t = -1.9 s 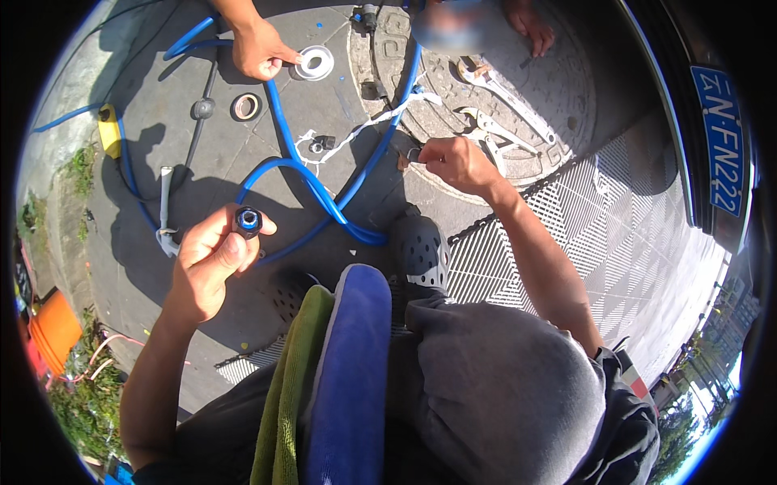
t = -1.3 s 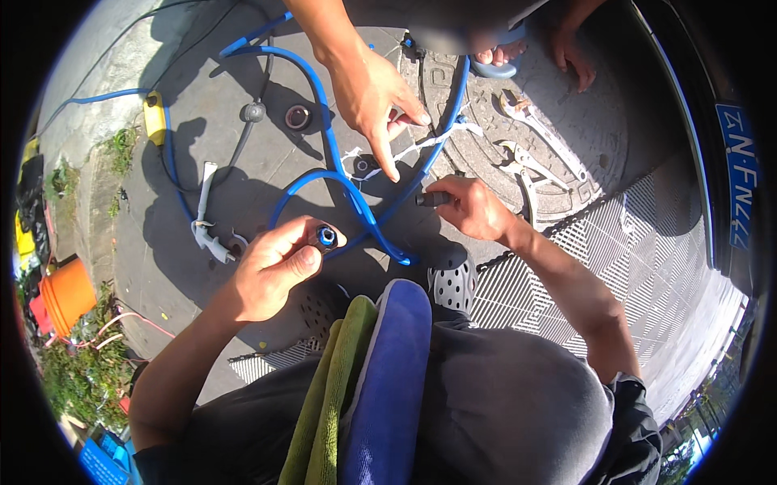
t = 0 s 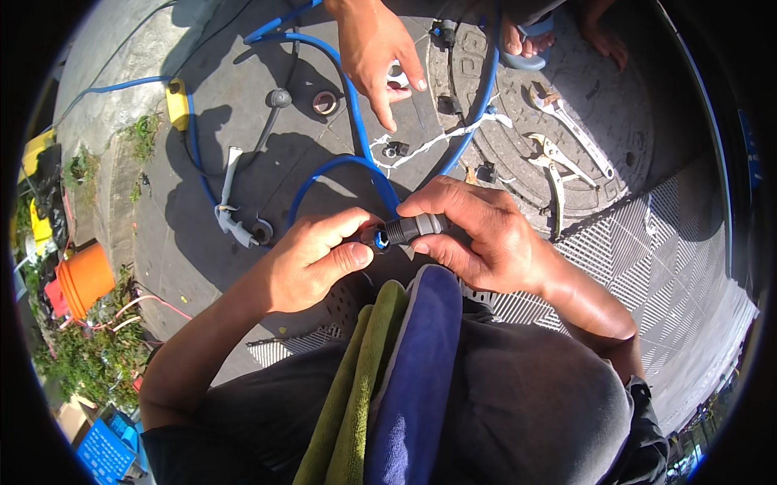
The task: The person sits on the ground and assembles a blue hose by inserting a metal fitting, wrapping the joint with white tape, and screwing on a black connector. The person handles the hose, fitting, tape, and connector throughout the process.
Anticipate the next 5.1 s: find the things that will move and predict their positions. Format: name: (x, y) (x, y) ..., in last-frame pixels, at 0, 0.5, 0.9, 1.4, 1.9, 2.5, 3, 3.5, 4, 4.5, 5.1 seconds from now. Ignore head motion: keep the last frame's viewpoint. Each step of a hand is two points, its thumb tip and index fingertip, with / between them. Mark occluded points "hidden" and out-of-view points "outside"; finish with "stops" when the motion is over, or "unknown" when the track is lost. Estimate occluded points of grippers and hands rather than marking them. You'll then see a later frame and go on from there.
blue hose: (345, 159) (350, 155) (355, 155) (360, 151) (358, 149) (358, 151) (180, 274) (178, 323) (176, 290) (190, 281) (189, 296)
dark threaded hose connector: (416, 227) (434, 240) (415, 247) (428, 205) (426, 209) (428, 207) (452, 286) hidden hidden hidden hidden
black connector nut: (374, 239) (368, 241) (363, 244) (358, 247) (350, 243) (341, 238) (143, 247) (128, 229) (138, 237) (148, 230) (145, 242)
small silver metal ferrule: hidden hidden hidden (361, 247) (350, 242) (341, 237) (143, 244) (127, 226) (137, 235) (148, 230) (144, 240)
left hand: (372, 250)/(377, 235) (368, 250)/(372, 236) (363, 247)/(378, 240) (356, 257)/(377, 243) (329, 244)/(376, 233) (322, 232)/(370, 233) (69, 246)/(218, 210) (65, 247)/(207, 176) (85, 246)/(193, 190) (93, 234)/(204, 181) (89, 244)/(201, 190)
right hand: (420, 249)/(409, 213) (402, 273)/(390, 223) (377, 266)/(361, 221) (431, 229)/(411, 191) (435, 224)/(414, 194) (436, 225)/(418, 195) (458, 306)/(374, 267) (349, 450)/(317, 425) (349, 399)/(329, 367) (351, 408)/(335, 371) (352, 413)/(341, 374)

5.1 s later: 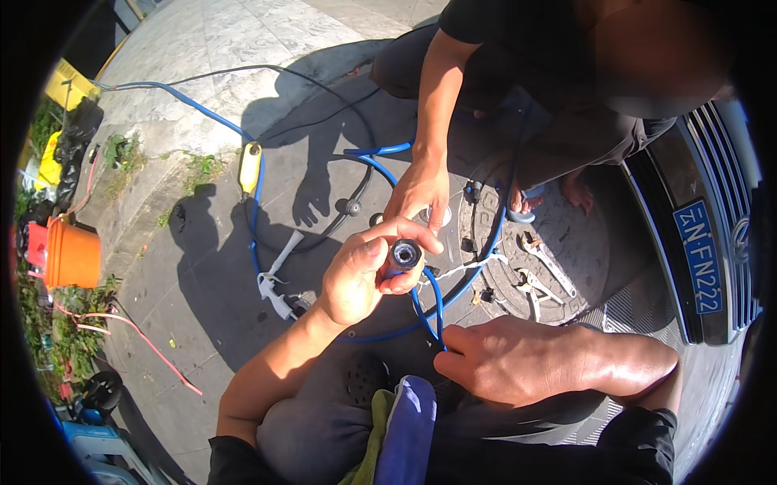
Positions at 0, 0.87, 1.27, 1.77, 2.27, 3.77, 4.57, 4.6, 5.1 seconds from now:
blue hose: (436, 286) (440, 290) (438, 289) (438, 288) (446, 279) (440, 322) (439, 310) (439, 308) (432, 316)
dark threaded hose connector: hidden hidden hidden hidden hidden (483, 286) (494, 245) (494, 244) (486, 243)
black connector nut: (404, 253) (411, 258) (412, 258) (414, 254) (412, 258) (449, 286) (441, 273) (441, 272) (430, 278)
small silver metal ferrule: (404, 252) (411, 257) (412, 256) (414, 253) (413, 256) (458, 286) (451, 273) (450, 273) (439, 281)
left hand: (371, 231)/(435, 245) (380, 236)/(442, 252) (381, 239)/(441, 252) (379, 257)/(442, 246) (402, 267)/(434, 264) (453, 303)/(457, 274) (443, 289)/(452, 256) (442, 290)/(451, 257) (435, 297)/(437, 265)
right hand: (467, 386)/(459, 363) (468, 390)/(461, 366) (467, 390)/(462, 367) (467, 389)/(460, 366) (468, 384)/(461, 363) (493, 304)/(481, 277) (510, 250)/(484, 228) (509, 247)/(483, 226) (502, 245)/(475, 227)

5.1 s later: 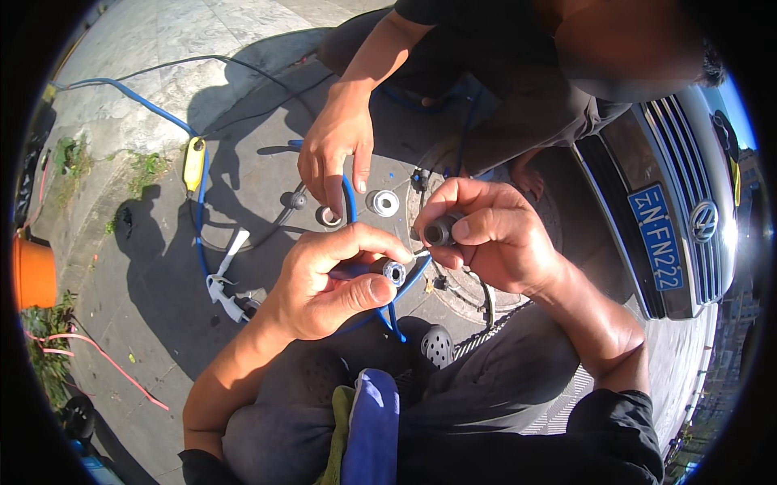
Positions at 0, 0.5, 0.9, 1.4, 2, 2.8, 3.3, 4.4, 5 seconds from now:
blue hose: (391, 310) (396, 296) (382, 283) (319, 262) (330, 246) (332, 248) (316, 244) (358, 255) (335, 258)
dark threaded hose connector: (442, 230) (445, 234) (517, 202) hidden hidden (473, 317) (460, 271) hidden (398, 250)
black connector nut: (385, 270) (381, 264) hidden hidden hidden hidden (379, 320) (281, 222) (254, 254)
small silver metal ferrule: (395, 273) (389, 264) (363, 271) hidden hidden hidden (386, 319) (283, 220) (258, 249)
left hand: (393, 291)/(391, 257) (379, 263)/(387, 253) (355, 271)/(359, 270) (386, 349)/(390, 332) (402, 334)/(394, 329) (399, 326)/(393, 332) (388, 328)/(379, 318) (290, 230)/(294, 225) (267, 263)/(263, 259)
right hand: (460, 232)/(430, 214) (470, 239)/(433, 221) (514, 169)/(489, 187) (448, 319)/(440, 315) (493, 331)/(489, 326) (459, 298)/(455, 295) (437, 250)/(433, 249) (256, 461)/(239, 442) (380, 233)/(382, 240)

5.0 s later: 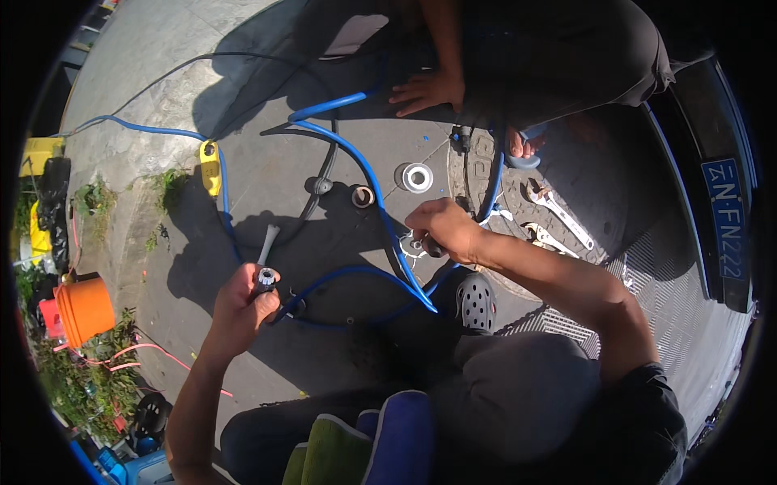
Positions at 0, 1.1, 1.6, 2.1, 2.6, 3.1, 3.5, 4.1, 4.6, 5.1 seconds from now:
blue hose: (354, 269) (316, 278) (322, 281) (317, 283) (324, 281) (325, 278) (321, 280) stops
dark threaded hose connector: (431, 245) (382, 300) (381, 303) (381, 307) (381, 311) (376, 312) (372, 312) (380, 307) (385, 304) (388, 304)
black connector nut: (263, 283) (340, 316) (338, 327) (320, 323) (335, 318) (335, 315) (336, 318) (337, 322) stops
small silver metal ferrule: (267, 276) (346, 312) (346, 326) (326, 321) (341, 317) (342, 315) (335, 319) (344, 320) (350, 319) (351, 319)
left hand: (278, 291)/(276, 283) (354, 338)/(343, 314) (357, 344)/(345, 316) (330, 339)/(322, 332) (351, 338)/(341, 308) (339, 322)/(338, 305) (326, 319)/(336, 319) (325, 322)/(342, 318) (344, 326)/(345, 312) (358, 337)/(347, 316)
right hand: (408, 228)/(412, 234) (355, 322)/(344, 305) (356, 334)/(344, 316) (354, 333)/(318, 306) (355, 325)/(334, 307) (353, 323)/(339, 307) (346, 327)/(331, 310) (351, 333)/(347, 313) (357, 330)/(346, 310) (360, 329)/(351, 309)

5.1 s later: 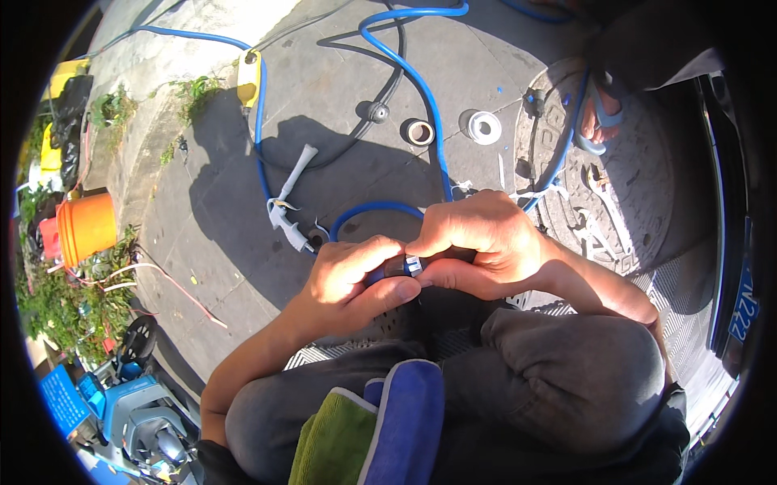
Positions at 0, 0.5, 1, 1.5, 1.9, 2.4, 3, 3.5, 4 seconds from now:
blue hose: (376, 206) (383, 208) (382, 211) (379, 210) (377, 210) (373, 211) (432, 205) (426, 200) (417, 198)
dark threaded hose connector: (459, 255) (452, 266) hidden hidden hidden hidden hidden (522, 166) (522, 166)
small silver metal ferrule: (413, 264) (419, 263) (428, 268) (441, 264) (431, 264) (420, 272) hidden hidden hidden
left hand: (415, 288)/(405, 260) (403, 256)/(405, 281) (417, 279)/(416, 269) (409, 274)/(409, 271) (406, 269)/(410, 278) (404, 274)/(405, 271) (394, 257)/(403, 248) (372, 246)/(377, 252) (351, 244)/(363, 246)
right hand: (423, 280)/(421, 252) (425, 271)/(428, 254) (433, 276)/(426, 261) (439, 270)/(437, 259) (434, 275)/(425, 257) (427, 278)/(423, 262) (476, 198)/(481, 200) (527, 115)/(533, 108) (537, 110)/(532, 86)

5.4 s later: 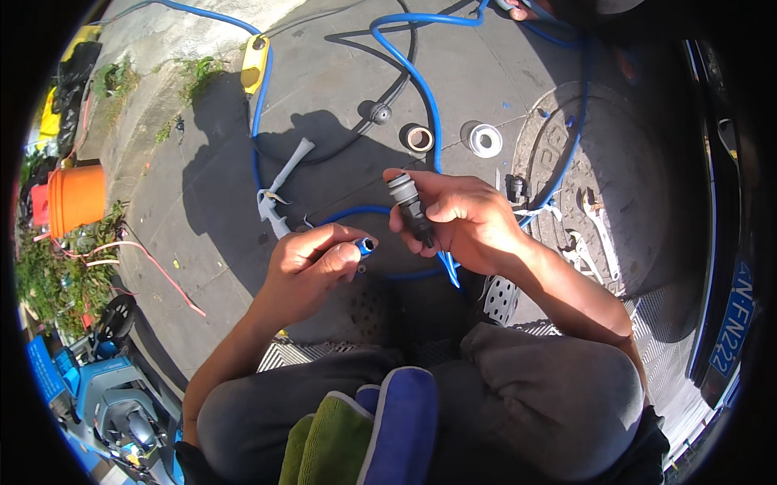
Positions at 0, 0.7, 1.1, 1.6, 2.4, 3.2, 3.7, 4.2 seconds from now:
black and silver quick coupler: (410, 209) (413, 208) (415, 208) (418, 208) (413, 214) (410, 228) (416, 226) (415, 224)
right hand: (436, 205)/(391, 177) (443, 218)/(391, 175) (443, 219)/(391, 177) (446, 219)/(395, 178) (434, 222)/(389, 187) (434, 232)/(387, 201) (443, 229)/(390, 201) (443, 225)/(389, 197)

